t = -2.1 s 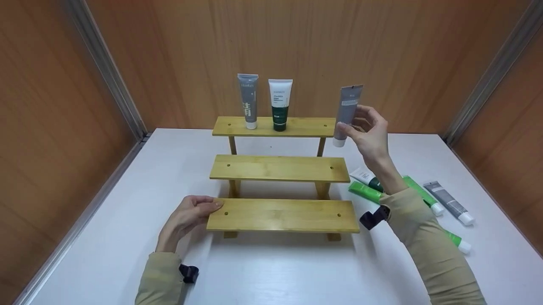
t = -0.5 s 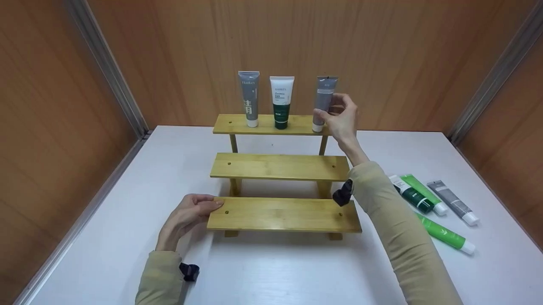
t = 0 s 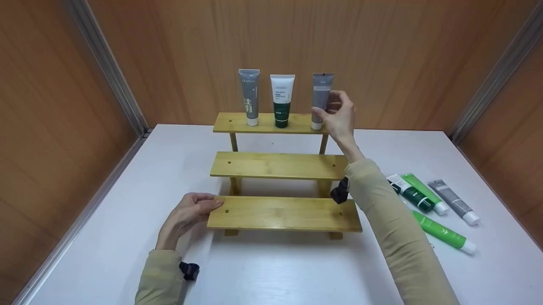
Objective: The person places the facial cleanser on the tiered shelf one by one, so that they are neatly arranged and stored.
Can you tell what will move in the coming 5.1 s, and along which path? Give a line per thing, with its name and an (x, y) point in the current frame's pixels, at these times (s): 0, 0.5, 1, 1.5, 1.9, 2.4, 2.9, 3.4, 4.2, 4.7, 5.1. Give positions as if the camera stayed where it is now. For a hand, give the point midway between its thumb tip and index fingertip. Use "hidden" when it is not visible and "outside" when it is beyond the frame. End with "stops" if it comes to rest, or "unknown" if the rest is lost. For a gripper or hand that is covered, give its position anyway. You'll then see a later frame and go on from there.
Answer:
bright green tube: (376, 193) (376, 193) (376, 193) (376, 193) (376, 193) (376, 193) (376, 193) (381, 196) (379, 205) stops
right hand: (316, 101) (317, 102) (328, 121) (341, 133) (354, 141) (369, 166) (380, 189) (382, 197) (381, 202) (379, 202) (375, 205)

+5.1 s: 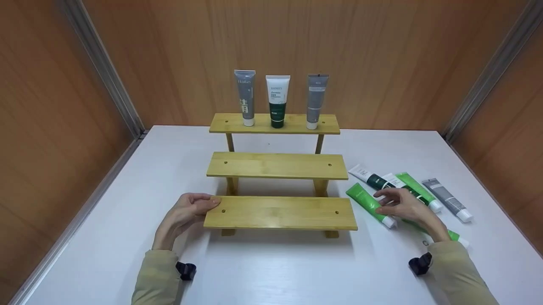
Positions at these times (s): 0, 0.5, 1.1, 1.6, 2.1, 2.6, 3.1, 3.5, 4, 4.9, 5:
bright green tube: (371, 205) (370, 205) (372, 204) (372, 200) (372, 192) (373, 185) (372, 176) (367, 167) (358, 158) (327, 146) (324, 145)
right hand: (370, 204) (369, 205) (371, 205) (373, 202) (371, 195) (371, 187) (366, 179) (362, 170) (353, 163) (320, 152) (317, 151)

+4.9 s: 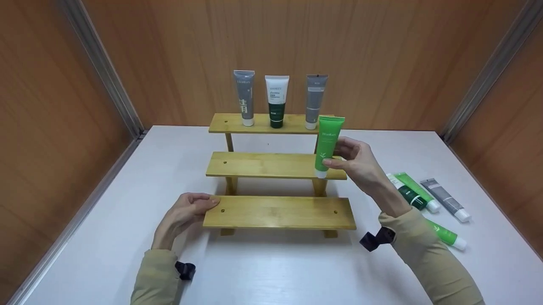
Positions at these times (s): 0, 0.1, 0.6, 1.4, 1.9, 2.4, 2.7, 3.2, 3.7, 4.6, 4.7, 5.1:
bright green tube: (326, 147) (322, 145) (305, 142) (280, 139) (267, 141) (254, 142) (250, 142) (245, 140) stops
right hand: (319, 152) (316, 151) (298, 148) (274, 145) (261, 146) (249, 147) (245, 146) (240, 145) (239, 144) (240, 144) (242, 143) (285, 148)

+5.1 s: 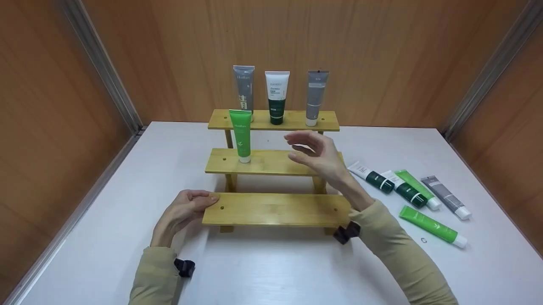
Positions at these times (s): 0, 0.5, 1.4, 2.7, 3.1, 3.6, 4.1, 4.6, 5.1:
white and dark green tube: (371, 176) (371, 176) (370, 177) (370, 182) (369, 187) (368, 192) stops
right hand: (285, 145) (364, 157) (370, 180) (373, 186) (373, 190) (372, 191) (366, 190) stops

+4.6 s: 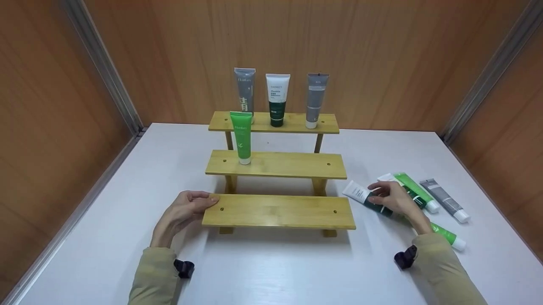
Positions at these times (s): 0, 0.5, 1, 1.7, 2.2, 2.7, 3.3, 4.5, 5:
white and dark green tube: (367, 198) (368, 198) (367, 199) (369, 193) (369, 187) (369, 180) (370, 169) (340, 150) (320, 146)
right hand: (364, 195) (364, 195) (363, 197) (364, 191) (365, 185) (366, 177) (366, 165) (335, 146) (317, 143)

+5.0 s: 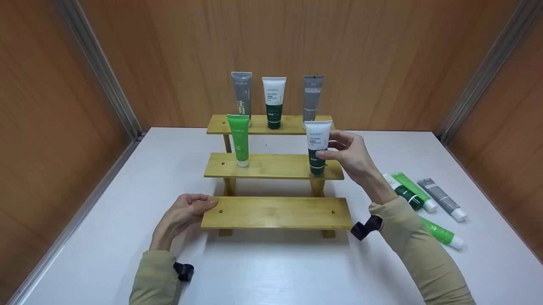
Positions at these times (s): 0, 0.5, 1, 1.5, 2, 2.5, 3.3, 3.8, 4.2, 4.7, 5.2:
white and dark green tube: (317, 147) (299, 144) (286, 143) (279, 144) stops
right hand: (314, 144) (296, 142) (283, 142) (276, 141) (272, 141) (275, 141) (319, 159) (367, 172) (391, 183) (393, 190) (387, 191)

